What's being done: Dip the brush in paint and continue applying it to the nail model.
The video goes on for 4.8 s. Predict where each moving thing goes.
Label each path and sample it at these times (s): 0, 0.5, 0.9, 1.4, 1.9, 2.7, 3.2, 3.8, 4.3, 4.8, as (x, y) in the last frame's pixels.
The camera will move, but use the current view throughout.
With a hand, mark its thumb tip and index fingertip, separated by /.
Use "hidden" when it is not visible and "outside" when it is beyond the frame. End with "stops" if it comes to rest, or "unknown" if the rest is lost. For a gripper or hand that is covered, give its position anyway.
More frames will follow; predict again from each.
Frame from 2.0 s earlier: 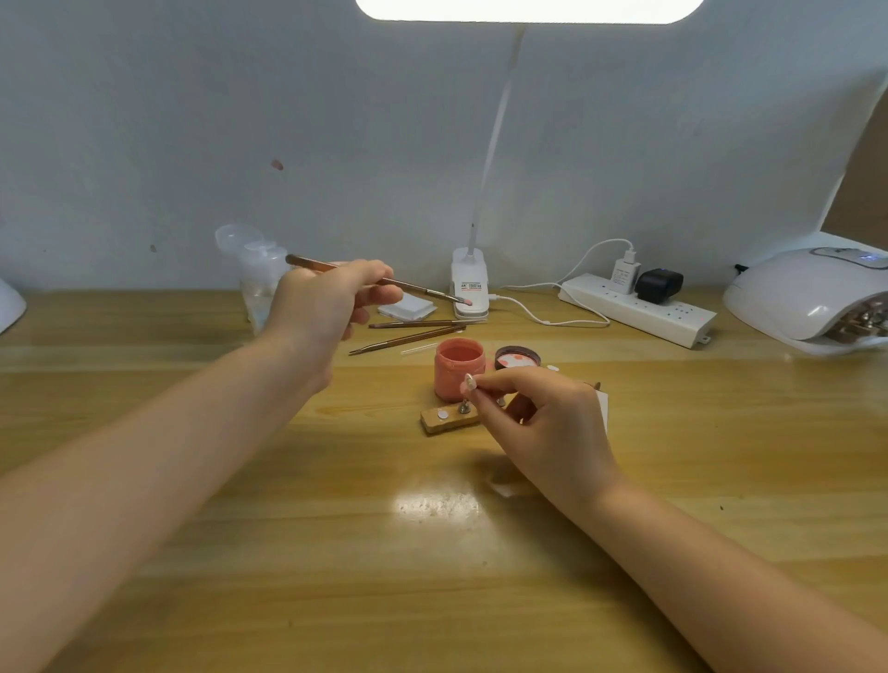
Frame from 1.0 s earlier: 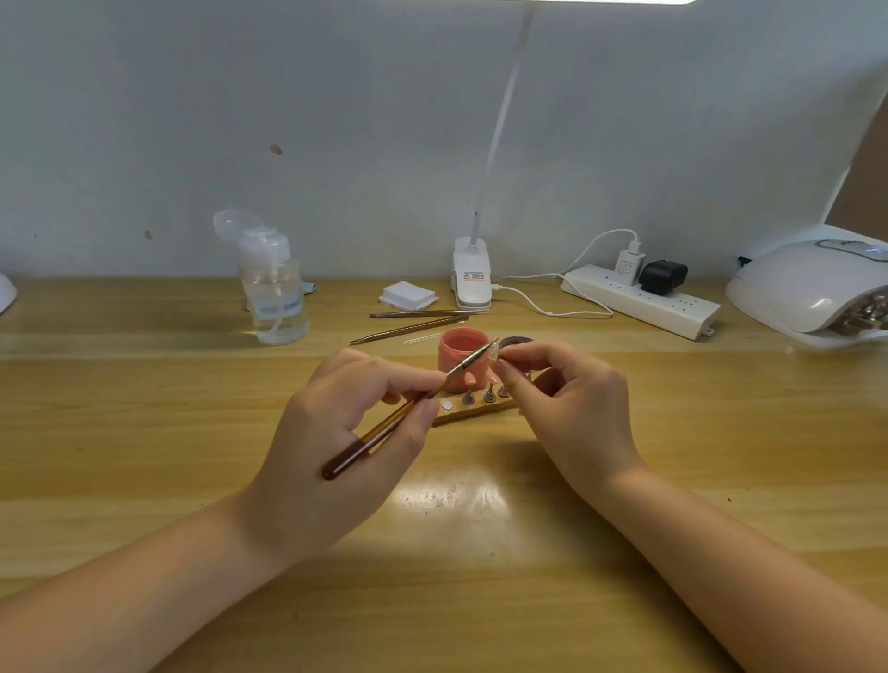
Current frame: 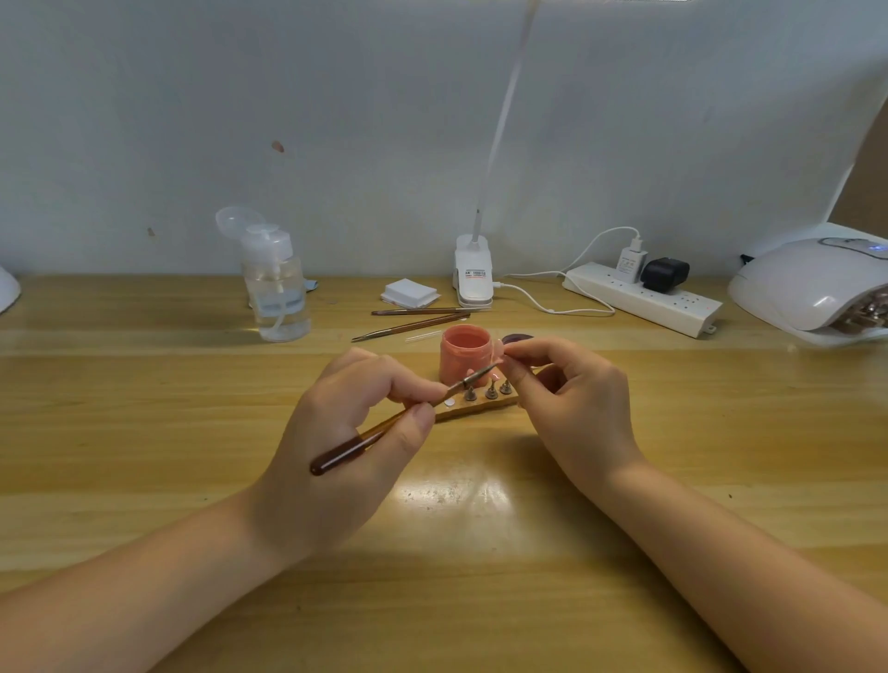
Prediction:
brown-handled nail brush: (405, 415) (408, 414) (389, 379) (379, 375) (415, 417) (381, 370) stops
left hand: (430, 402)/(451, 391) (435, 400)/(448, 393) (411, 365)/(426, 367) (395, 361)/(417, 357) (439, 413)/(453, 393) (389, 355)/(408, 356) (390, 353)/(415, 358) (378, 356)/(410, 356) (396, 349)/(415, 358) (383, 355)/(407, 357)

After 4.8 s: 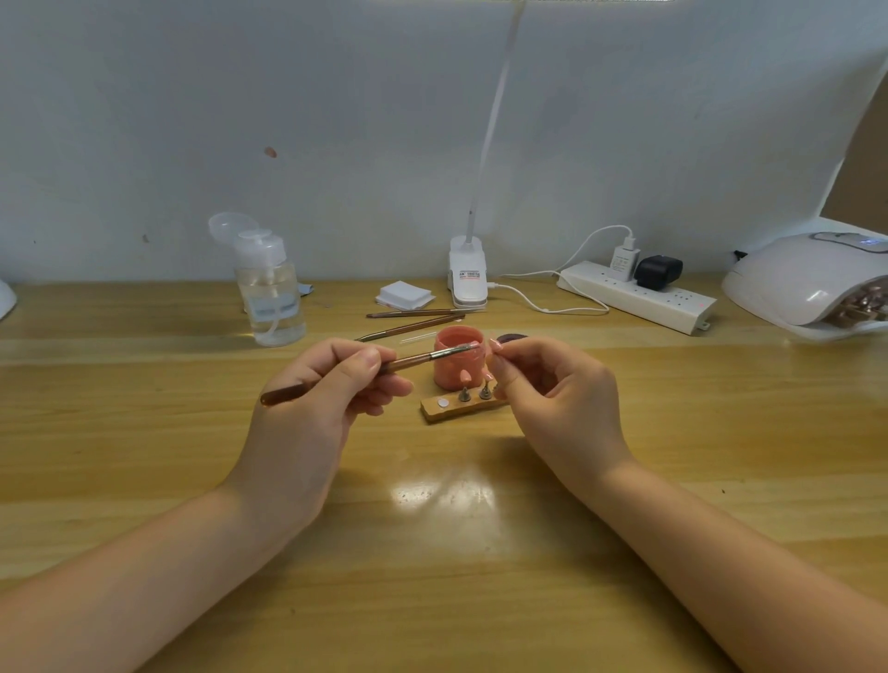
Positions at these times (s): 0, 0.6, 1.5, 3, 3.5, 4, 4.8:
brown-handled nail brush: (373, 372) (383, 374) (369, 367) (392, 393) (394, 391) (399, 395) (394, 403)
left hand: (374, 358)/(398, 359) (391, 356)/(412, 360) (372, 351)/(395, 356) (407, 380)/(431, 372) (421, 378)/(431, 370) (424, 389)/(440, 364) (412, 388)/(435, 379)

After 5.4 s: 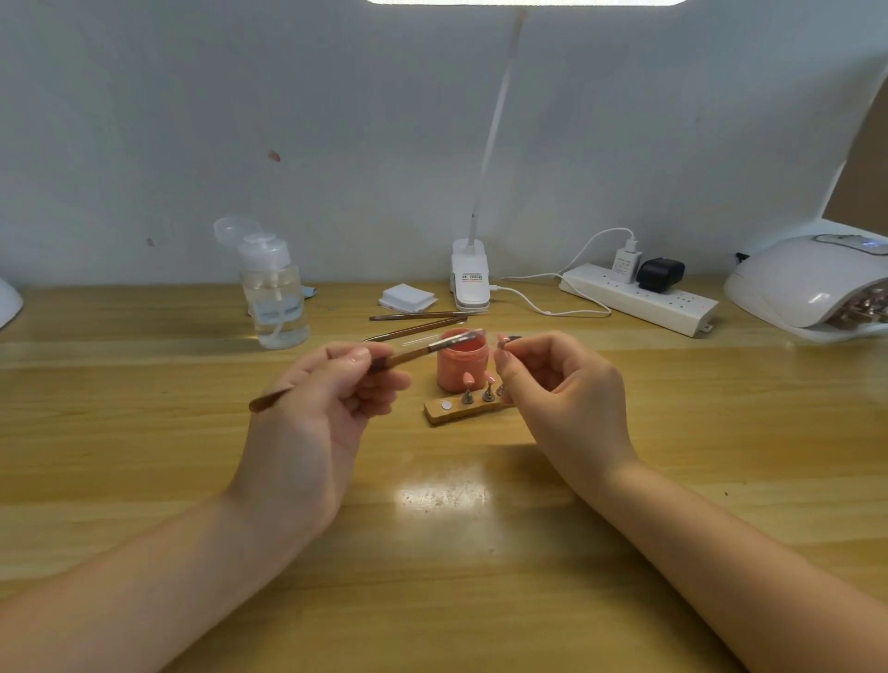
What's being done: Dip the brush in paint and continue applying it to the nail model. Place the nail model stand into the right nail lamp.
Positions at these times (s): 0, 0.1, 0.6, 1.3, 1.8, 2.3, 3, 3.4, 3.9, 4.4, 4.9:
brown-handled nail brush: (368, 368) (355, 364) (339, 362) (335, 368) (335, 365) (303, 314) (719, 339) (703, 343) (705, 341) (699, 343) (697, 343)
pink-painted nail tip on a metal peg: (501, 346) (501, 343) (436, 392) (443, 398) (427, 383) (496, 293) hidden hidden hidden hidden hidden
wooden stand with pink nail tips: (480, 405) (480, 405) (480, 405) (480, 405) (473, 407) (552, 319) (798, 365) (776, 355) stops
wooden stand with painted nail tips: hidden hidden hidden hidden hidden hidden hidden (885, 306) (876, 314) outside outside
left hand: (371, 362)/(399, 361) (347, 358)/(377, 354) (330, 355)/(353, 348) (331, 358)/(355, 351) (330, 356)/(354, 349) (298, 309)/(325, 297) (723, 331)/(740, 331) (700, 336)/(720, 333) (714, 330)/(715, 333) (701, 334)/(716, 333) (700, 334)/(713, 331)
right hand: (498, 356)/(498, 351) (499, 353)/(499, 351) (433, 388)/(434, 394) (537, 396)/(562, 400) (514, 423)/(527, 413) (619, 339)/(618, 332) (813, 391)/(843, 401) (869, 353)/(871, 366) (887, 329)/outside outside (870, 351)/(880, 357)

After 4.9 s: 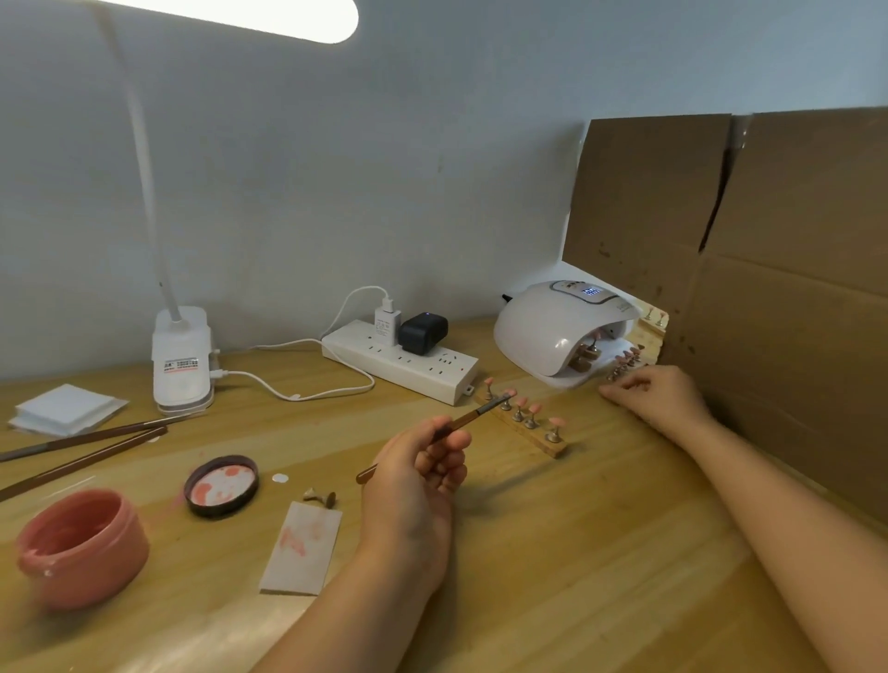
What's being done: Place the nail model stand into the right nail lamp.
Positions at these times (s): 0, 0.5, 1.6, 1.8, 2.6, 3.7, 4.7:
wooden stand with painted nail tips: (627, 366) (648, 346) (648, 346) (648, 346) (648, 346) hidden hidden
wooden stand with painted nail tips: (588, 352) (591, 357) (628, 372) (619, 370) (632, 351) hidden hidden
wooden stand with painted nail tips: (577, 364) (577, 364) (577, 364) (577, 364) (577, 364) (647, 374) (648, 354)
right hand: (601, 390)/(608, 395) (594, 355)/(595, 351) (601, 393)/(622, 408) (598, 400)/(589, 392) (624, 375)/(612, 372) (640, 398)/(665, 417) (625, 386)/(610, 366)

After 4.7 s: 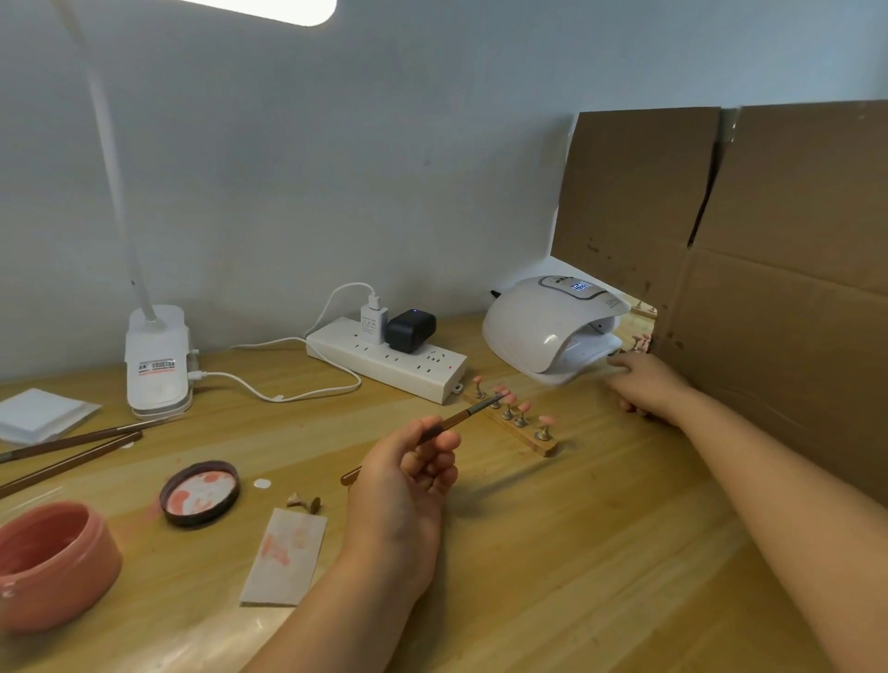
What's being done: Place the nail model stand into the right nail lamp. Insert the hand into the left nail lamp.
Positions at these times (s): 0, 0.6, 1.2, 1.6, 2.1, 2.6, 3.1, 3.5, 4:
brown-handled nail brush: (426, 436) (421, 434) (428, 436) (425, 434) (405, 430) (406, 431) (410, 428) (367, 379) hidden
wooden stand with pink nail tips: (511, 422) (516, 423) (598, 367) (574, 350) hidden hidden hidden hidden hidden
left hand: (427, 424)/(445, 420) (422, 422)/(440, 417) (429, 423)/(444, 420) (423, 424)/(441, 421) (406, 422)/(422, 412) (406, 424)/(424, 416) (412, 423)/(426, 415) (367, 366)/(383, 361) unknown
right hand: (613, 382)/(598, 362) (538, 443)/(565, 459) (615, 386)/(629, 393) (568, 359)/(581, 377) (567, 315)/(560, 310) (571, 295)/(556, 283) (567, 306)/(570, 288) (503, 361)/(532, 394) outside

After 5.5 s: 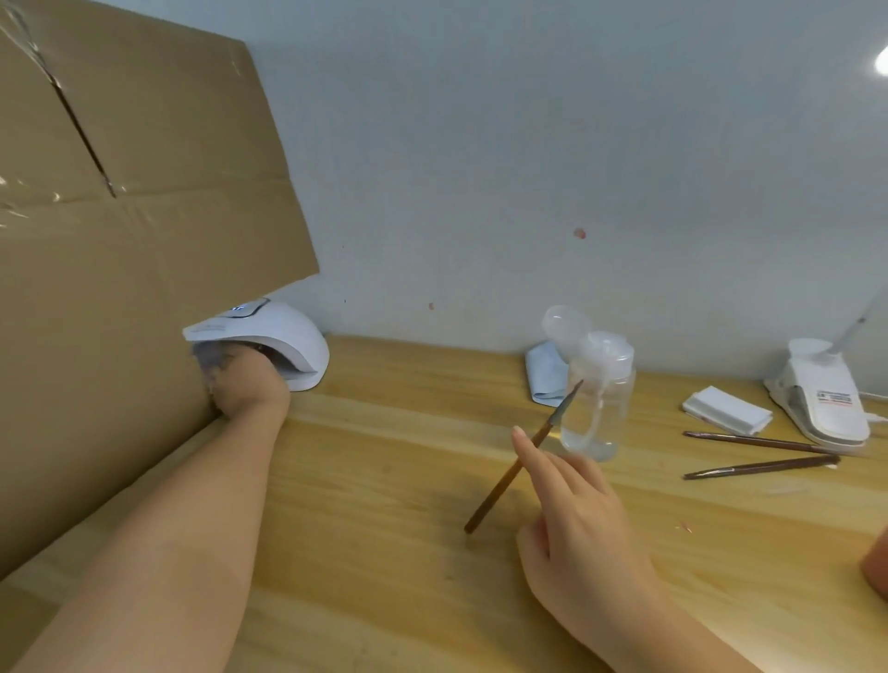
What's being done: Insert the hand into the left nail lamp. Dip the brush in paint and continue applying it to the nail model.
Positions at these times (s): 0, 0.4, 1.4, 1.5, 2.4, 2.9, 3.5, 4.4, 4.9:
brown-handled nail brush: (524, 457) (514, 470) outside outside outside (852, 637) (838, 635) outside outside
wooden stand with clear nail tips: hidden (262, 384) outside outside outside stops
left hand: (252, 367)/(230, 363) (263, 407)/(238, 416) (774, 518)/(751, 479) (795, 564)/(781, 520) outside outside/(860, 573) outside/(876, 591) outside outside
right hand: (542, 548)/(517, 443) (558, 554)/(513, 457) outside outside outside outside outside outside outside

